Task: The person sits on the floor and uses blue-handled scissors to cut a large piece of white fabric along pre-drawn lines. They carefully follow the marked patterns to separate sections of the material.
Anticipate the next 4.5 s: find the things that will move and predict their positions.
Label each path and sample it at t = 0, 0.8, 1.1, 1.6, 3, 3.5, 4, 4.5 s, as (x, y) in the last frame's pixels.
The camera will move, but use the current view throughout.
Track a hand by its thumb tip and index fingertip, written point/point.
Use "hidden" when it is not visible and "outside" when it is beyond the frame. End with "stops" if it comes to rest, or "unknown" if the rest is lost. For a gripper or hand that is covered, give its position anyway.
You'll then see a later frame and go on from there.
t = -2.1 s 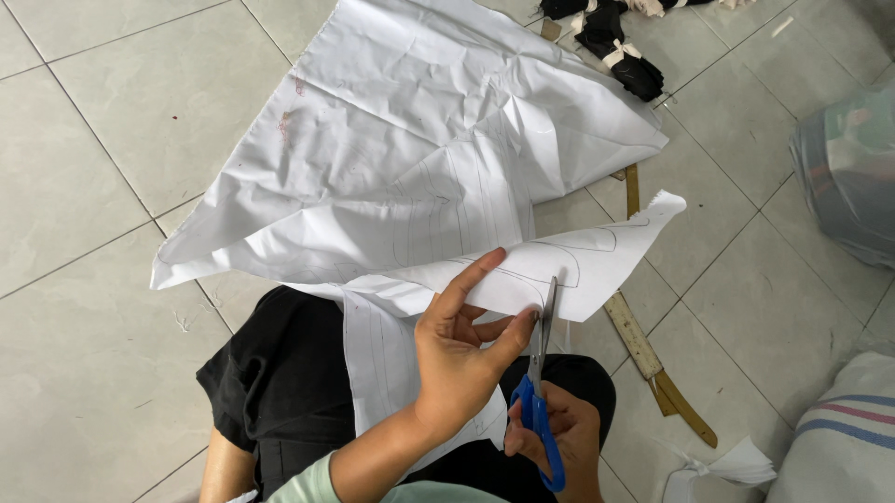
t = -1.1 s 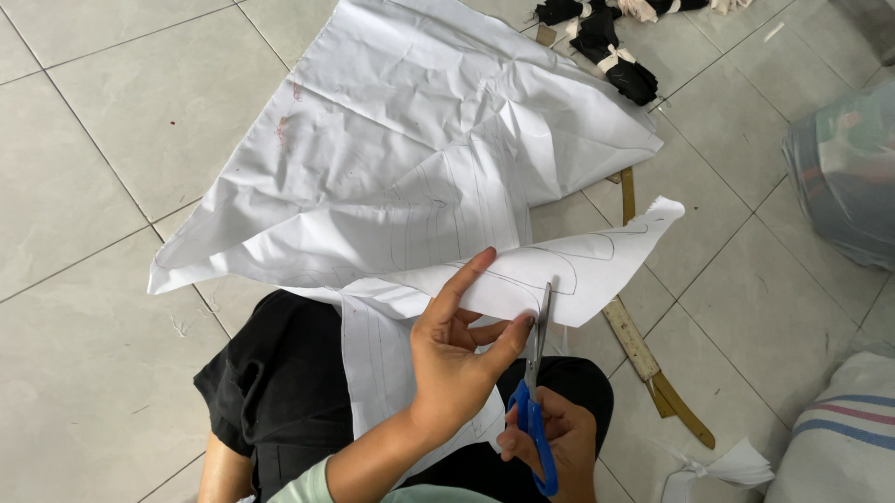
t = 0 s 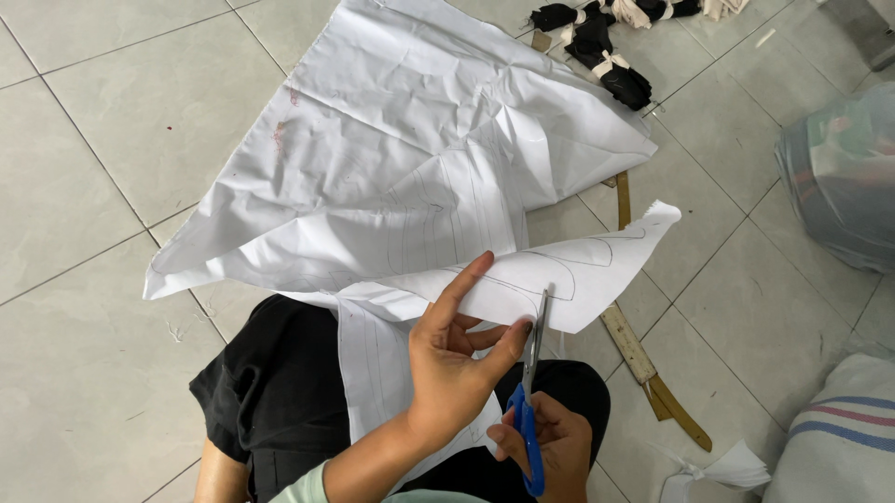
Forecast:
blue-handled scissors: (524, 393) (534, 396) (536, 397) (551, 401) (521, 392) (433, 442) (479, 442) (493, 444)
large white fabric with drawn lines: (420, 210) (418, 211) (419, 212) (421, 214) (435, 209) (415, 222) (418, 223) (433, 227)
left hand: (525, 326)/(487, 261) (515, 338)/(481, 250) (506, 347)/(478, 253) (501, 355)/(488, 262) (497, 276)/(471, 177) (381, 355)/(380, 320) (449, 358)/(453, 313) (480, 370)/(479, 305)
right hand: (489, 423)/(504, 425) (507, 429)/(522, 431) (513, 435)/(533, 436) (533, 434)/(555, 438) (491, 428)/(510, 432) (418, 463)/(441, 482) (463, 462)/(486, 487) (483, 475)/(482, 485)

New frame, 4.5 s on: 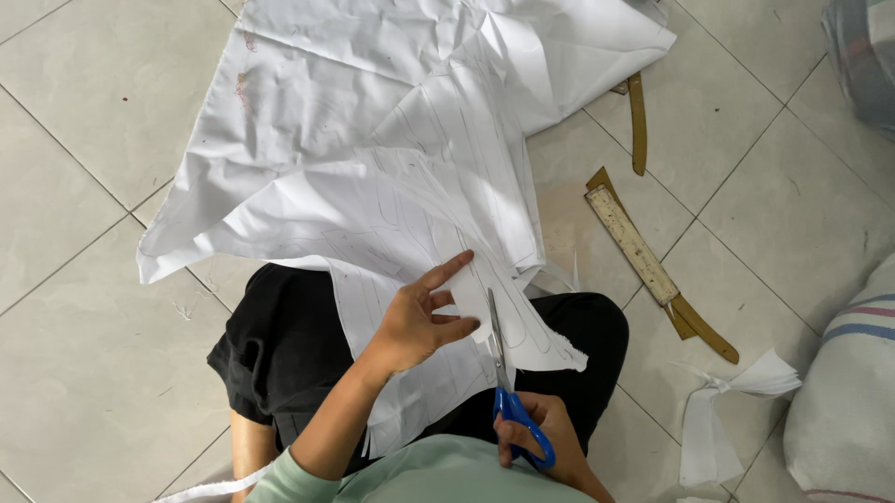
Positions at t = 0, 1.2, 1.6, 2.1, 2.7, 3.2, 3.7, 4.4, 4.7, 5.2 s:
left hand: (476, 322)/(471, 251) (473, 331)/(438, 234) (472, 335)/(438, 238) (460, 328)/(469, 266) (473, 313)/(470, 267) (467, 327)/(471, 274) (469, 332)/(457, 264) (469, 337)/(448, 260) (467, 337)/(446, 259) (466, 338)/(441, 259)
right hand: (495, 420)/(496, 428) (489, 417)/(508, 428) (493, 413)/(516, 432) (484, 419)/(499, 438) (490, 419)/(498, 429) (490, 418)/(491, 401) (486, 420)/(496, 427) (492, 416)/(505, 417) (495, 418)/(512, 424) (493, 417)/(515, 428)

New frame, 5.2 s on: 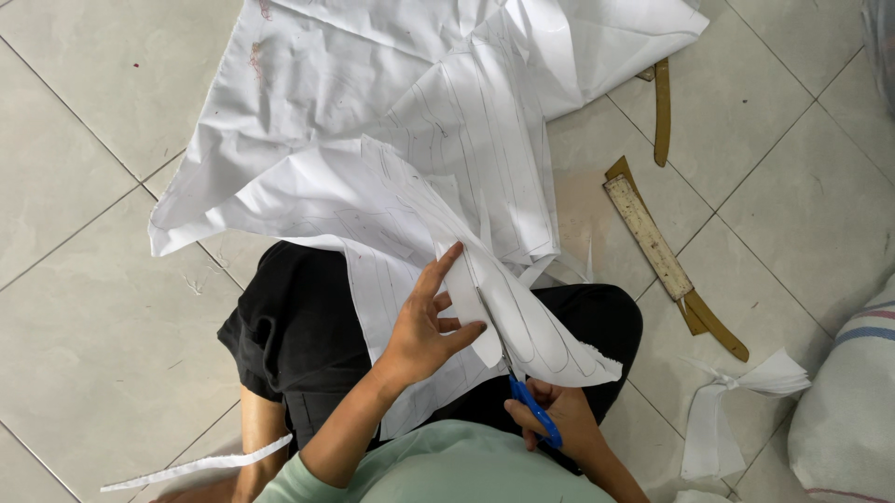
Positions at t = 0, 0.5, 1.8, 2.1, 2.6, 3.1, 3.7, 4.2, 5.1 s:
blue-handled scissors: (515, 380) (510, 380) (490, 382) (496, 381) (496, 378) (491, 377) (534, 429) (525, 386) (502, 374)
large white fabric with drawn lines: (415, 155) (416, 155) (413, 159) (412, 160) (413, 161) (413, 160) (421, 153) (430, 151) (435, 158)
left hand: (484, 324)/(461, 243) (483, 327)/(454, 243) (478, 341)/(442, 260) (478, 344)/(444, 262) (481, 348)/(448, 266) (470, 328)/(444, 263) (446, 282)/(431, 214) (478, 312)/(465, 234) (489, 333)/(470, 255)
right hand: (504, 404)/(527, 416) (498, 406)/(517, 413) (480, 406)/(492, 425) (480, 402)/(494, 429) (476, 395)/(497, 439) (475, 396)/(497, 439) (541, 461)/(550, 454) (553, 424)/(531, 431) (497, 409)/(491, 412)

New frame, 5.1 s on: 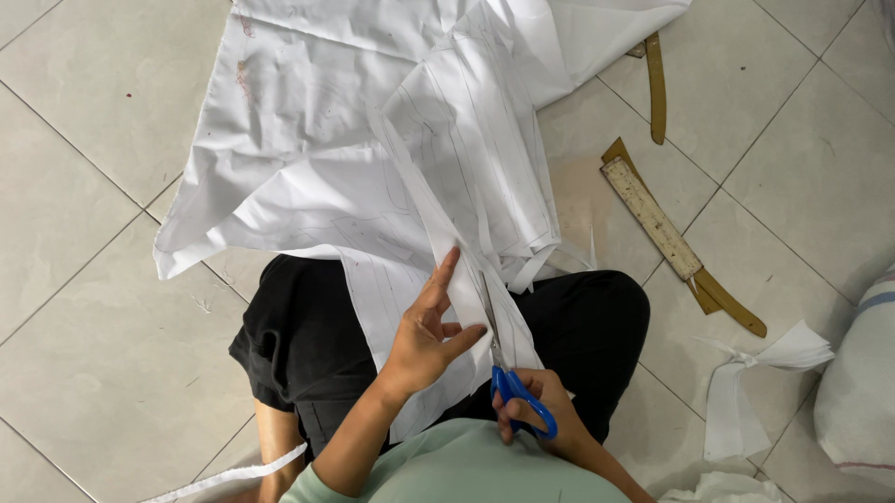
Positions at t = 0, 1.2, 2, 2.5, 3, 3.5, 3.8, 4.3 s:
left hand: (482, 330)/(457, 254) (479, 335)/(451, 256) (477, 336)/(447, 257) (482, 340)/(449, 260) (428, 268)/(407, 222) (440, 295)/(412, 212) (445, 303)/(419, 211) (451, 305)/(424, 211)
right hand: (498, 405)/(494, 408) (491, 403)/(504, 409) (483, 402)/(503, 410) (489, 390)/(505, 399) (472, 399)/(503, 405) (483, 406)/(498, 409) (488, 412)/(492, 409) (488, 414)/(496, 404)

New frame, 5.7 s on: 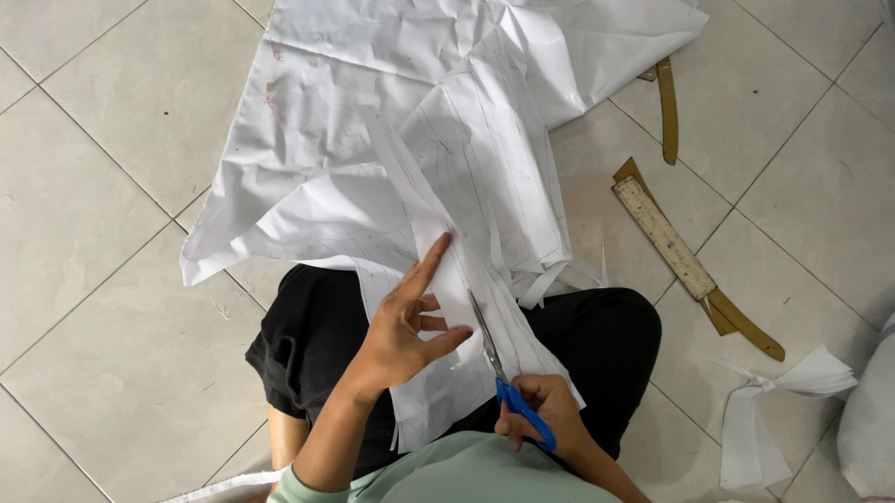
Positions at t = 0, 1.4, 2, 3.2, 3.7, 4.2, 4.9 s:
left hand: (468, 329)/(440, 234) (460, 302)/(415, 210) (461, 311)/(419, 211) (463, 325)/(422, 225) (451, 299)/(407, 201) (457, 312)/(415, 208) (458, 315)/(413, 211)

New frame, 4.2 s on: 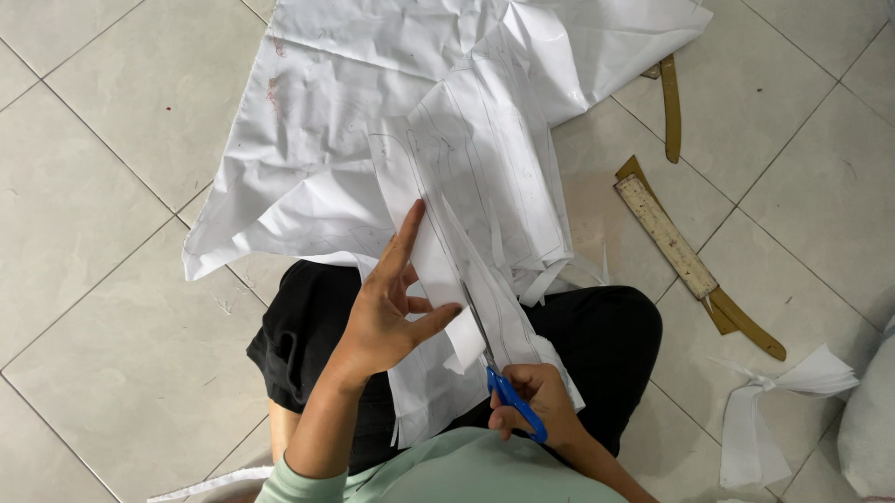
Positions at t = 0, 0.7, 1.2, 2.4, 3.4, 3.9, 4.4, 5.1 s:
left hand: (458, 307)/(417, 203) (458, 311)/(414, 206) (460, 315)/(416, 211) (445, 294)/(403, 197) (452, 311)/(410, 203) (458, 318)/(418, 209) (463, 326)/(424, 217) (468, 334)/(434, 228)
right hand: (488, 422)/(497, 409) (493, 426)/(493, 413) (487, 424)/(494, 412) (479, 426)/(502, 415) (473, 420)/(496, 413) (475, 416)/(495, 407) (477, 415)/(495, 402) (472, 391)/(494, 399)

